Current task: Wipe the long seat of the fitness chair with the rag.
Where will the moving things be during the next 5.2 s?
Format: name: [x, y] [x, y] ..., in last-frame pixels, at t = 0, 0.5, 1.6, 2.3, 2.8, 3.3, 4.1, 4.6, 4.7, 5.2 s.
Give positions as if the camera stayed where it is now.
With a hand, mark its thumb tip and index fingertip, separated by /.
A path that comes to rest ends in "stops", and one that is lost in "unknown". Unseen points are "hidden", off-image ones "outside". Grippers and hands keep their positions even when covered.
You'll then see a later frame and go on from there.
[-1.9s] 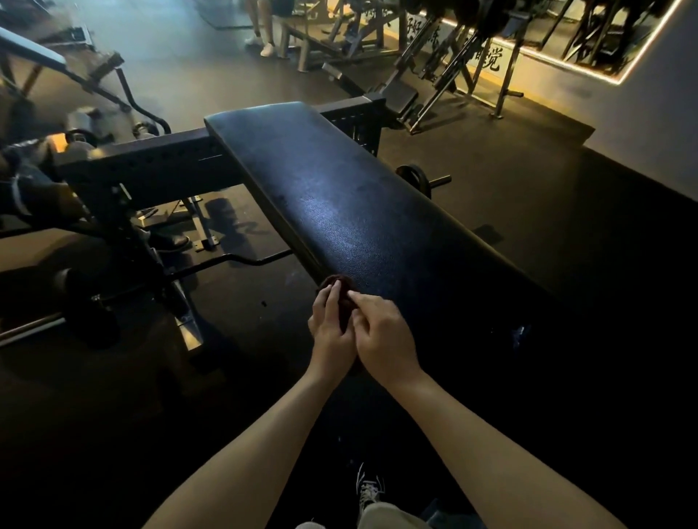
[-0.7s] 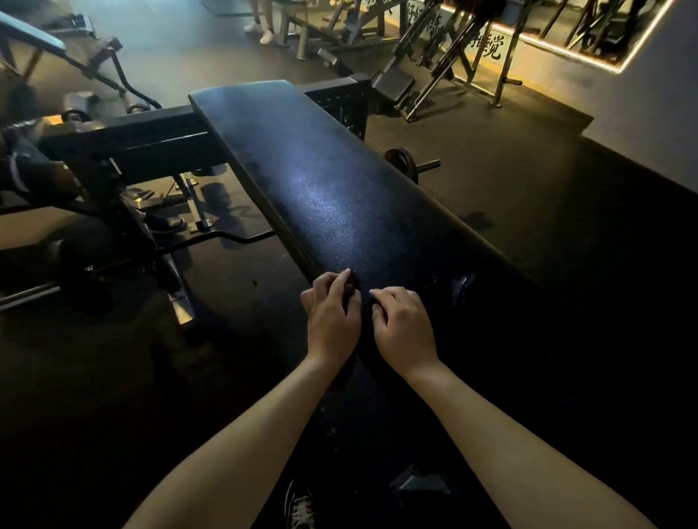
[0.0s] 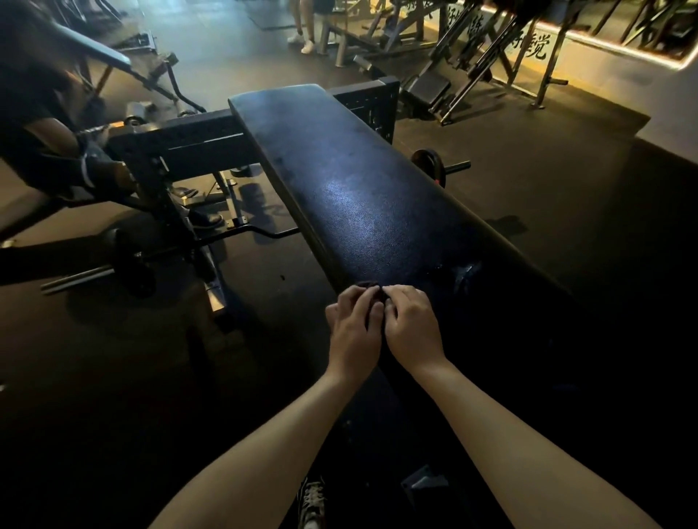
dark brown rag: [369, 303] [377, 306] [407, 283] [426, 277] [439, 272] [454, 272] [486, 247] [489, 227] [470, 229] [456, 220]
left hand: [380, 303]/[377, 288] [385, 312]/[383, 297] [369, 301]/[374, 282] [393, 292]/[393, 278] [416, 284]/[416, 271] [439, 286]/[434, 269] [444, 269]/[442, 253] [452, 247]/[450, 236] [452, 242]/[450, 231] [446, 235]/[445, 232]
right hand: [391, 304]/[386, 292] [396, 304]/[392, 292] [401, 285]/[400, 265] [422, 294]/[420, 274] [433, 295]/[427, 276] [450, 297]/[440, 280] [482, 258]/[492, 234] [483, 243]/[480, 227] [466, 246]/[459, 234] [454, 240]/[447, 225]

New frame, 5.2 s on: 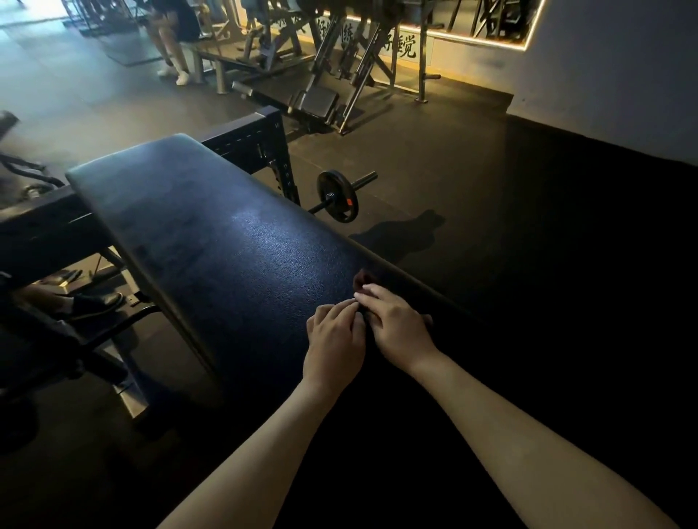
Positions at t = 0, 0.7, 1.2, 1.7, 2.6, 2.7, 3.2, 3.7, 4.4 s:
dark brown rag: [368, 287] [387, 286] [394, 267] [420, 280] [381, 296] [375, 288] [366, 324] [358, 365] [336, 314]
left hand: [361, 313]/[360, 301] [362, 316]/[361, 303] [358, 311]/[356, 298] [363, 318]/[364, 305] [351, 326]/[349, 311] [351, 325]/[348, 310] [347, 349]/[352, 335] [328, 405]/[333, 381] [275, 416]/[268, 384]
right hand: [372, 312]/[359, 294] [384, 300]/[383, 268] [387, 283]/[383, 263] [417, 285]/[422, 265] [372, 317]/[363, 303] [381, 294]/[375, 275] [373, 342]/[360, 321] [360, 394]/[346, 372] [331, 337]/[326, 310]

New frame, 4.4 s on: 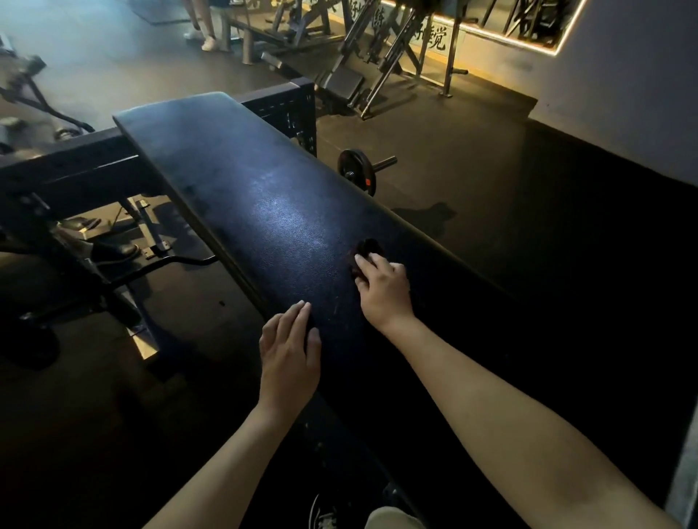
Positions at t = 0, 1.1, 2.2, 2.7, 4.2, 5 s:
dark brown rag: [368, 257] [330, 278] [344, 290] [300, 310] [364, 398] [387, 413]
left hand: [312, 329]/[305, 307] [306, 357]/[288, 319] [315, 364]/[294, 328] [296, 355]/[283, 324] [345, 405]/[336, 374] [384, 438]/[380, 407]
right hand: [361, 276]/[359, 254] [315, 312]/[317, 283] [334, 317]/[327, 295] [312, 326]/[304, 307] [394, 423]/[387, 397] [429, 452]/[424, 419]

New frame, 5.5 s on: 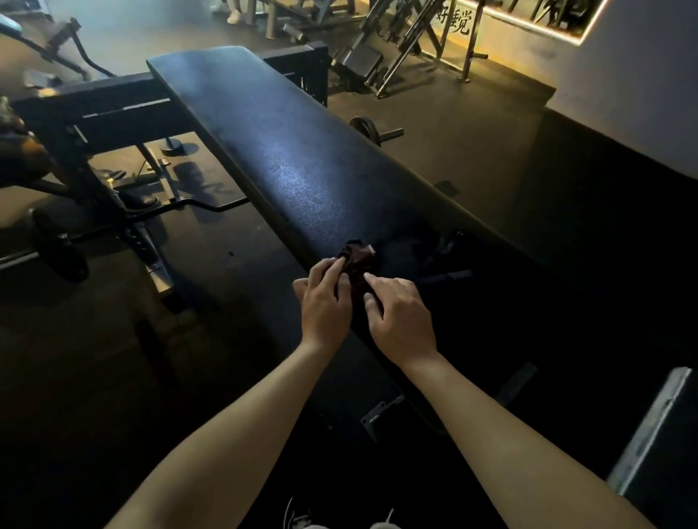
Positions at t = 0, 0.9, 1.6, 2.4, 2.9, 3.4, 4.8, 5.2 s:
dark brown rag: [357, 267] [366, 300] [380, 310] [422, 343] [461, 383] [458, 361] [468, 330] [443, 310]
left hand: [343, 274]/[342, 258] [354, 299]/[350, 285] [365, 306]/[363, 290] [398, 337]/[390, 318] [447, 387]/[448, 366] [428, 374]/[424, 349] [449, 344]/[432, 325] [423, 326]/[407, 307]
right hand: [369, 297]/[369, 278] [385, 301]/[377, 284] [404, 315]/[395, 296] [453, 349]/[440, 331] [464, 388]/[455, 352] [461, 362]/[450, 330] [474, 339]/[458, 324] [444, 325]/[428, 313]

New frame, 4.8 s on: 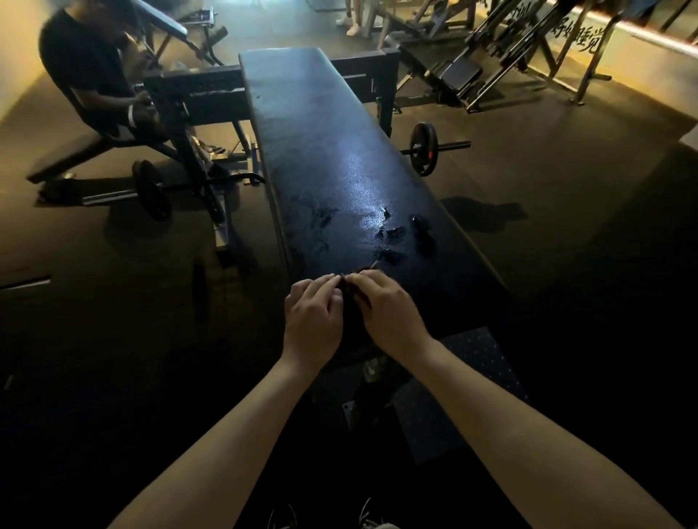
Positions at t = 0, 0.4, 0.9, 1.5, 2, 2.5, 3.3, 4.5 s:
dark brown rag: [358, 285] [343, 264] [327, 238] [370, 211] [338, 196] [335, 204] [405, 234] [362, 275]
left hand: [334, 290]/[336, 278] [321, 272]/[324, 259] [301, 248]/[308, 240] [298, 230]/[305, 222] [286, 226]/[291, 214] [287, 239]/[293, 226] [362, 246]/[363, 236] [342, 301]/[341, 287]
right hand: [360, 294]/[350, 278] [338, 276]/[331, 264] [324, 250]/[320, 238] [365, 218]/[368, 208] [326, 205]/[328, 196] [324, 222]/[326, 210] [408, 243]/[401, 230] [355, 298]/[345, 281]

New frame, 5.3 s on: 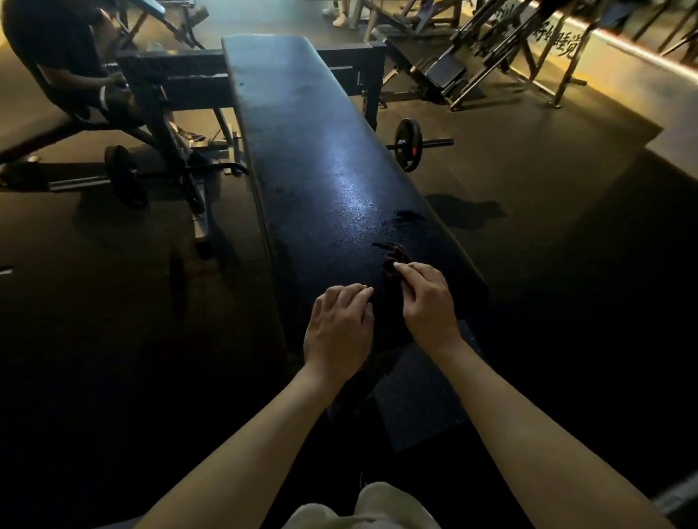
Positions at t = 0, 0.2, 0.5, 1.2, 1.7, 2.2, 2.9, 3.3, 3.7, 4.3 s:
dark brown rag: [397, 270] [378, 274] [449, 274] [453, 247] [460, 243] [459, 240] [447, 221] [452, 222] [442, 227] [450, 234]
left hand: [367, 306]/[366, 289] [365, 288]/[364, 275] [438, 286]/[434, 277] [437, 264]/[428, 257] [438, 263]/[426, 256] [440, 255]/[427, 250] [442, 246]/[431, 239] [444, 245]/[431, 239] [444, 243]/[427, 242] [456, 245]/[436, 249]
right hand: [405, 284]/[399, 267] [377, 298]/[372, 278] [458, 295]/[453, 273] [466, 262]/[457, 246] [468, 256]/[460, 237] [467, 251]/[456, 235] [453, 226]/[440, 209] [456, 247]/[441, 232] [445, 244]/[432, 231] [462, 248]/[449, 240]

